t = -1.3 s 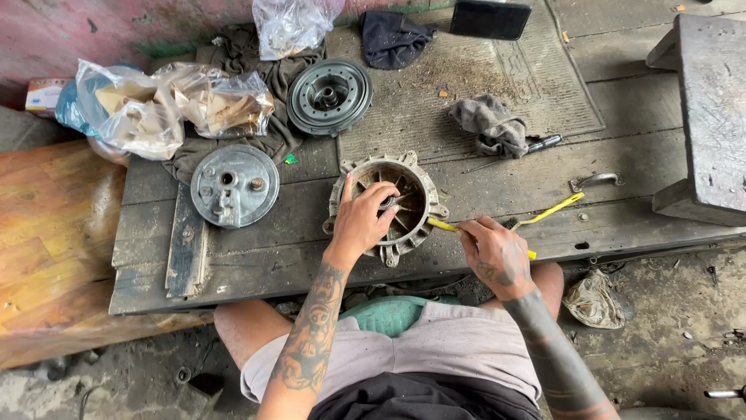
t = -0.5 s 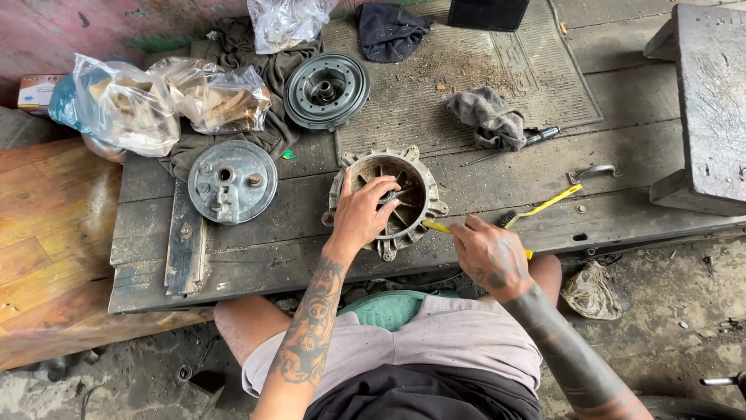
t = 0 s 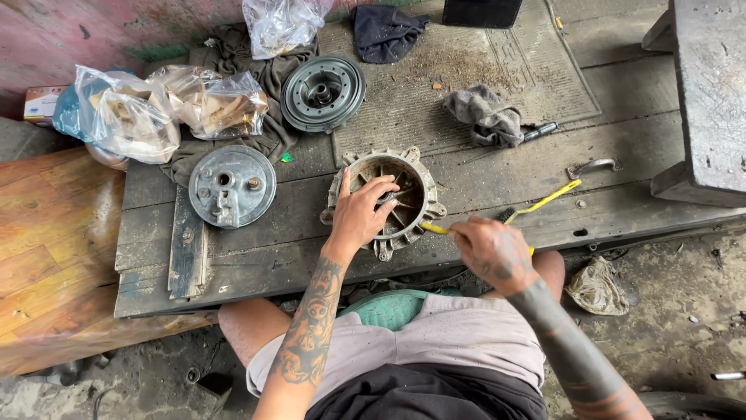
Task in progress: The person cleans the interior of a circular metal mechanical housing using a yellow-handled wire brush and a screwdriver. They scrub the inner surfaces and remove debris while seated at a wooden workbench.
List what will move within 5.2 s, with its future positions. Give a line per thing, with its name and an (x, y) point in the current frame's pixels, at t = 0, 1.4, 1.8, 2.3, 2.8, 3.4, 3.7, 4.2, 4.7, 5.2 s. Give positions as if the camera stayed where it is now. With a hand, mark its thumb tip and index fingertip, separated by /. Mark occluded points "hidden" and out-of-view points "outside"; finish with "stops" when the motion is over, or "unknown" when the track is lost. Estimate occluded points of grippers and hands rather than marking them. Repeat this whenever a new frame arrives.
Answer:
yellow-handled wire brush: (474, 238) (465, 237) (485, 220) (494, 187) (499, 175) (483, 184) (489, 180) (485, 183) stops
right hand: (458, 236)/(456, 237) (460, 241)/(459, 232) (475, 216)/(472, 212) (479, 195)/(475, 196) (482, 184)/(482, 176) (464, 193)/(463, 188) (468, 187)/(466, 184) (466, 188)/(464, 185) stops

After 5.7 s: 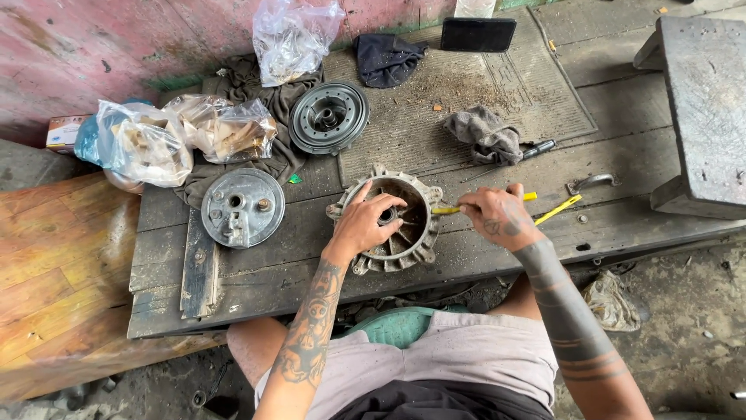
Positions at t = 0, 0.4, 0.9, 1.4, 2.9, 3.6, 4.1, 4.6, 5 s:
yellow-handled wire brush: (483, 205) (477, 252) (483, 246) (489, 194) (496, 191) (472, 202) (464, 212) (476, 215) (468, 227)
left hand: (400, 223)/(402, 207) (434, 263)/(421, 232) (425, 259)/(419, 232) (422, 261)/(419, 235) (420, 264)/(417, 238) (416, 267)/(416, 244) (392, 275)/(403, 250) (395, 272)/(403, 252) (388, 273)/(400, 252)
right hand: (464, 211)/(462, 210) (463, 248)/(457, 245) (465, 243)/(460, 240) (469, 197)/(464, 201) (476, 201)/(475, 198) (456, 216)/(455, 214) (447, 228)/(445, 226) (460, 228)/(459, 224) (449, 242)/(448, 238)

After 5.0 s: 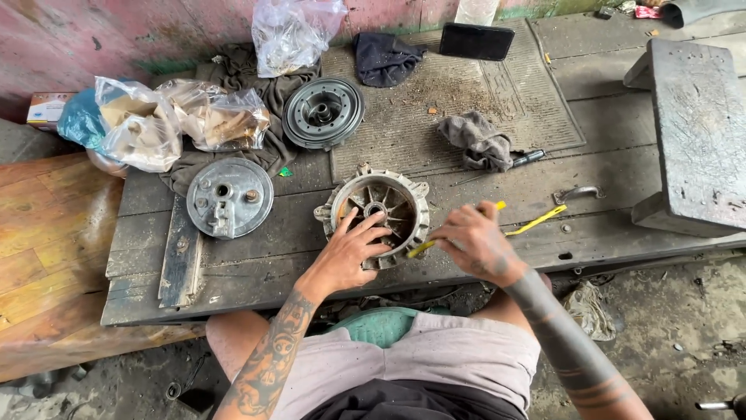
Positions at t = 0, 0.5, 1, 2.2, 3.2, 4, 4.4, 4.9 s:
yellow-handled wire brush: (456, 230) (493, 220) (496, 217) (464, 218) (471, 210) (481, 188) (468, 184) (477, 177)
left hand: (374, 272)/(387, 251) (328, 253)/(355, 238) (407, 259)/(377, 204) (385, 221)/(382, 207) stops
right hand: (436, 244)/(435, 240) (471, 229)/(470, 223) (475, 221)/(474, 216) (445, 227)/(441, 224) (453, 216)/(452, 212) (461, 199)/(462, 193) (447, 189)/(444, 186) (459, 183)/(456, 183)

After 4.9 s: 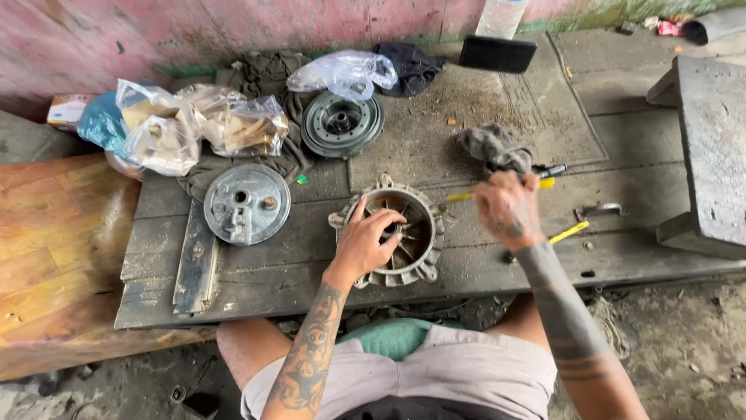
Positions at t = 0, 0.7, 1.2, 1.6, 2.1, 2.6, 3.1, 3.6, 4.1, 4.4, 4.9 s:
yellow-handled wire brush: (499, 191) (483, 220) (504, 208) (492, 190) (493, 188) (503, 206) (474, 237) (481, 251) (461, 264) (461, 262) (456, 240)
right hand: (480, 197)/(477, 197) (464, 220)/(462, 216) (481, 206)/(483, 201) (469, 198)/(471, 201) (469, 191)/(473, 195) (478, 209)/(485, 210) (467, 220)/(464, 226) (475, 231)/(472, 240) (450, 238)/(446, 249) (452, 248)/(450, 251) (438, 226)/(441, 222)

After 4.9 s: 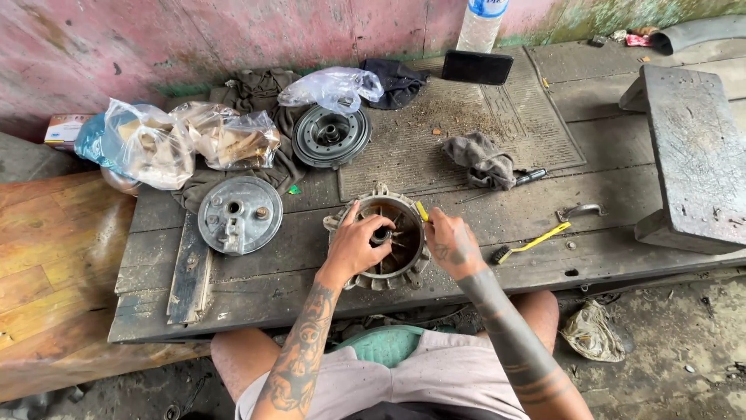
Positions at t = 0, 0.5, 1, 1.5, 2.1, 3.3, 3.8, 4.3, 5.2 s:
yellow-handled wire brush: (442, 243) (447, 244) (454, 245) (459, 238) (510, 241) (496, 236) stops
yellow-handled wire brush: (534, 241) (534, 241) (534, 241) (534, 241) (534, 241) (544, 265) (439, 318) (421, 337) (431, 335)
left hand: (392, 244)/(391, 230) (393, 244)/(392, 229) (392, 245)/(392, 230) (393, 245)/(392, 230) (392, 246)/(393, 230) (398, 255)/(389, 225) (372, 259)/(387, 234) (388, 250)/(391, 231) (383, 248)/(392, 236)
right hand: (425, 230)/(428, 227) (434, 236)/(433, 236) (439, 239)/(438, 238) (442, 236)/(443, 233) (484, 238)/(486, 234) (554, 268)/(543, 254) (471, 316)/(463, 287) (456, 330)/(444, 304) (453, 333)/(439, 307)

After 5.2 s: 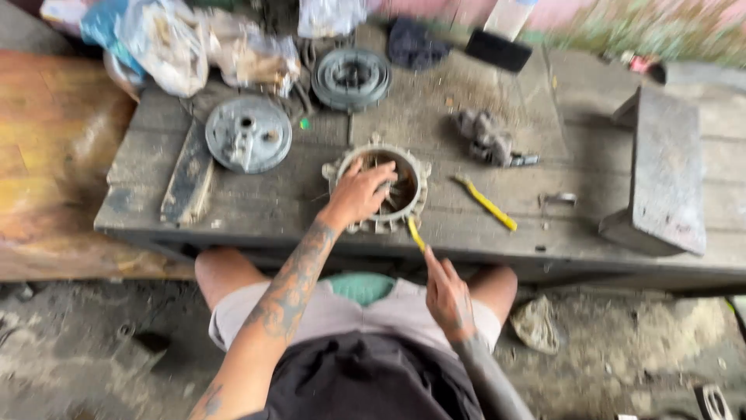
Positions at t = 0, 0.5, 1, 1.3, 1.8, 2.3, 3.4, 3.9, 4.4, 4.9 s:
yellow-handled wire brush: (425, 250) (425, 241) (426, 255) (424, 245) (434, 258) (436, 243) (434, 247) (438, 241) (453, 240) (450, 231)
right hand: (432, 274)/(424, 249) (431, 266)/(424, 241) (436, 281)/(426, 257) (429, 270)/(422, 246) (442, 279)/(430, 260) (444, 264)/(432, 245) (439, 266)/(429, 250) (444, 261)/(434, 246) (459, 256)/(449, 241) (451, 244)/(443, 229)

